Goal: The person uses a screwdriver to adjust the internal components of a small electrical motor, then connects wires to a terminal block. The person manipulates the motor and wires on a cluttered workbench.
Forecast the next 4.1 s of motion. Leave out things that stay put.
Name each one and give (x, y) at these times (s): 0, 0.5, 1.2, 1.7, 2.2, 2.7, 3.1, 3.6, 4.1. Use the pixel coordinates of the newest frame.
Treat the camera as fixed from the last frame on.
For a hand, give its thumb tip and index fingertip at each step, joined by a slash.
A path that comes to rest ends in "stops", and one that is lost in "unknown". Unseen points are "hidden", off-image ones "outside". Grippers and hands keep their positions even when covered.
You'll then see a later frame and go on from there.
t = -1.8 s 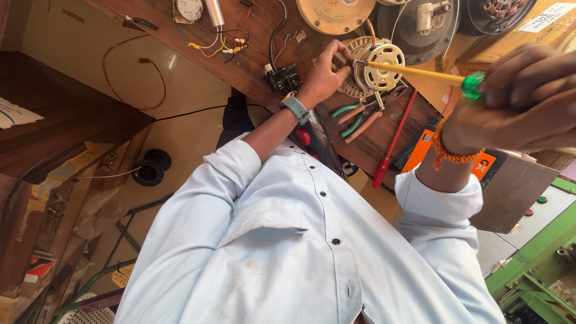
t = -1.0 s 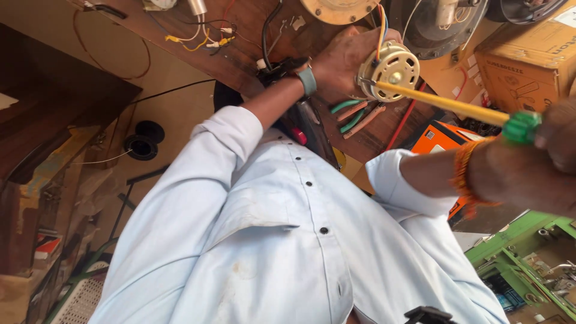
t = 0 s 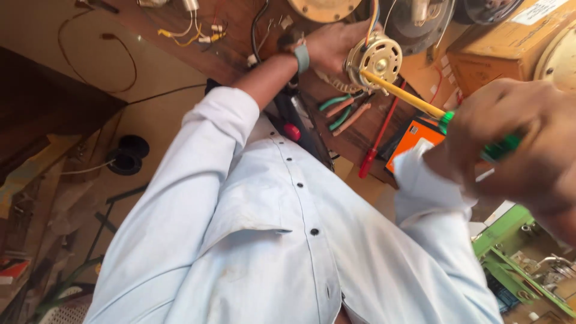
small metal electric motor: (375, 63) (380, 67) (386, 66) (383, 75) (375, 64) (348, 49) outside (343, 1) (328, 23)
yellow screwdriver with green handle: (428, 108) (442, 123) (441, 103) (442, 123) (446, 142) (380, 148) (393, 112) (401, 116) (401, 116)
bunch of coloured motor wires: (373, 18) (373, 27) (384, 22) (376, 32) (367, 19) (339, 3) hidden hidden hidden
left hand: (366, 86)/(385, 41) (369, 93)/(383, 41) (369, 89)/(389, 38) (370, 99)/(388, 49) (361, 89)/(385, 36) (337, 73)/(358, 25) (343, 16)/outside (322, 5)/outside (307, 29)/(324, 19)
right hand: (565, 222)/(514, 167) outside/(543, 200) (571, 159)/(570, 149) (532, 196)/(553, 204) outside/(553, 215) (393, 212)/(391, 202) (385, 153)/(384, 148) (355, 107)/(362, 99) (342, 95)/(323, 95)

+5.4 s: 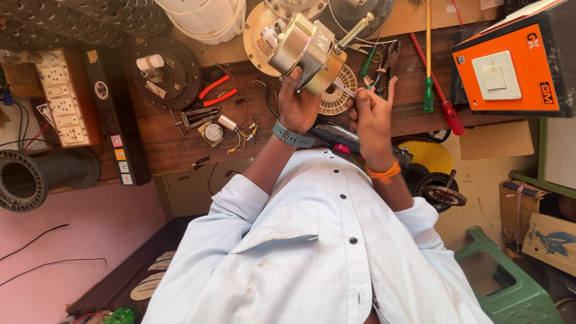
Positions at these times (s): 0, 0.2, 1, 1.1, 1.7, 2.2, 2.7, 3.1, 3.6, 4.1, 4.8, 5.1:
small metal electric motor: (307, 53) (307, 53) (301, 53) (296, 53) (300, 55) (302, 54) (314, 62) (308, 65) (292, 74) (272, 99) (349, 73) (342, 72)
left hand: (294, 72)/(304, 55) (293, 70)/(303, 54) (282, 69)/(296, 49) (279, 72)/(295, 48) (288, 75)/(294, 55) (290, 75)/(297, 56) (303, 88)/(307, 66) (300, 90)/(304, 67) (277, 89)/(284, 72) (271, 116)/(266, 87) (357, 81)/(339, 60) (348, 71)/(332, 56)
right hand: (358, 87)/(350, 103) (358, 94)/(353, 96) (352, 106)/(352, 99) (351, 103)/(357, 95) (355, 97)/(345, 102) (347, 102)/(342, 101) (357, 105)/(348, 125) (359, 105)/(346, 117) (362, 95)/(362, 89) (357, 79)/(363, 68) (362, 80)/(360, 94) (360, 75)/(364, 88)

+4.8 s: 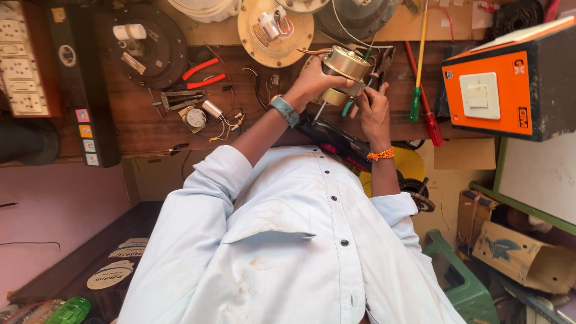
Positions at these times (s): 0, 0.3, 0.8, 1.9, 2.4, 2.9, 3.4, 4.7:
small metal electric motor: (343, 74) (337, 72) (320, 74) (320, 74) (320, 74) hidden hidden hidden
left hand: (350, 83)/(334, 58) (343, 72)/(326, 53) (301, 70)/(295, 47) (254, 148)/(252, 139) (268, 169)/(268, 159) (252, 186)/(251, 176) (256, 218)/(253, 215) (274, 259)/(275, 257)
right hand: (356, 83)/(351, 97) (354, 77)/(355, 90) (347, 71)/(355, 75) (381, 107)/(371, 110) (392, 219)/(381, 216) (402, 243)/(391, 240) (426, 214)/(414, 214) (308, 188)/(302, 189)

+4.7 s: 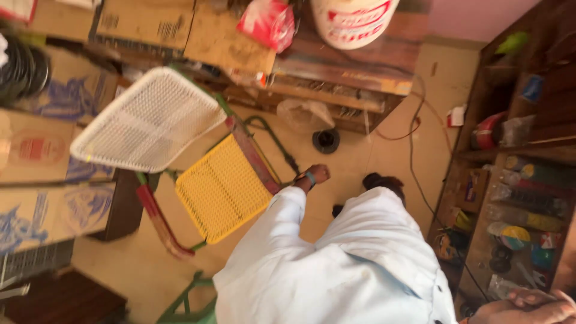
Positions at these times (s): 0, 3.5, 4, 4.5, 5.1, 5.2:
left hand: (337, 175)/(336, 175) outside outside outside outside outside
right hand: (564, 307)/(549, 293) outside unknown

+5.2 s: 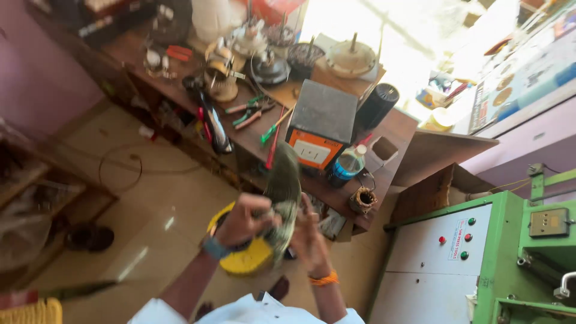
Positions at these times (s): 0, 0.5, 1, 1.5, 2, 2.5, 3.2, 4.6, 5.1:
dark green patterned cloth: (282, 202) (80, 274) (32, 232) (73, 117) (145, 96) (248, 105) (239, 87) stops
left hand: (269, 215)/(259, 210) (47, 264)/(74, 235) outside/(2, 214) (58, 117)/(74, 111) (138, 98)/(155, 101) (112, 49)/(121, 54) (218, 78)/(223, 78) (204, 75)/(208, 82) (204, 81)/(206, 86)
right hand: (314, 218)/(299, 205) (75, 298)/(66, 278) (24, 246)/(20, 233) (59, 108)/(68, 105) (120, 97)/(119, 75) (266, 90)/(262, 100) (220, 105)/(218, 103) (199, 65)/(202, 68) (199, 69)/(197, 72)

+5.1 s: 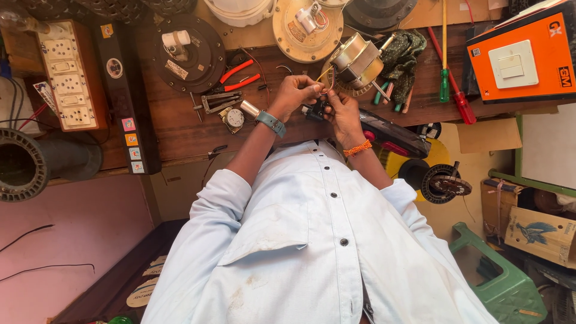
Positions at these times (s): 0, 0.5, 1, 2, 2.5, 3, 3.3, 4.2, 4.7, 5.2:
bunch of coloured motor wires: (327, 78) (327, 83) (328, 82) (323, 85) (323, 82) (326, 90) stops
left hand: (323, 82)/(325, 83) (321, 77)/(311, 61) (331, 91)/(311, 58) (320, 92)/(315, 73) (318, 87)/(306, 69) (306, 90)/(306, 87) (337, 102)/(342, 101) (344, 104)/(344, 106) (324, 97)/(322, 101) (319, 79)/(319, 80)
right hand: (326, 79)/(320, 82) (329, 84)/(328, 86) (332, 89)/(328, 92) (344, 94)/(344, 93) (337, 90)/(334, 93) (345, 100)/(335, 101) (334, 97)/(332, 98) (347, 95)/(343, 98) (354, 93)/(347, 98) (345, 96)/(335, 95)

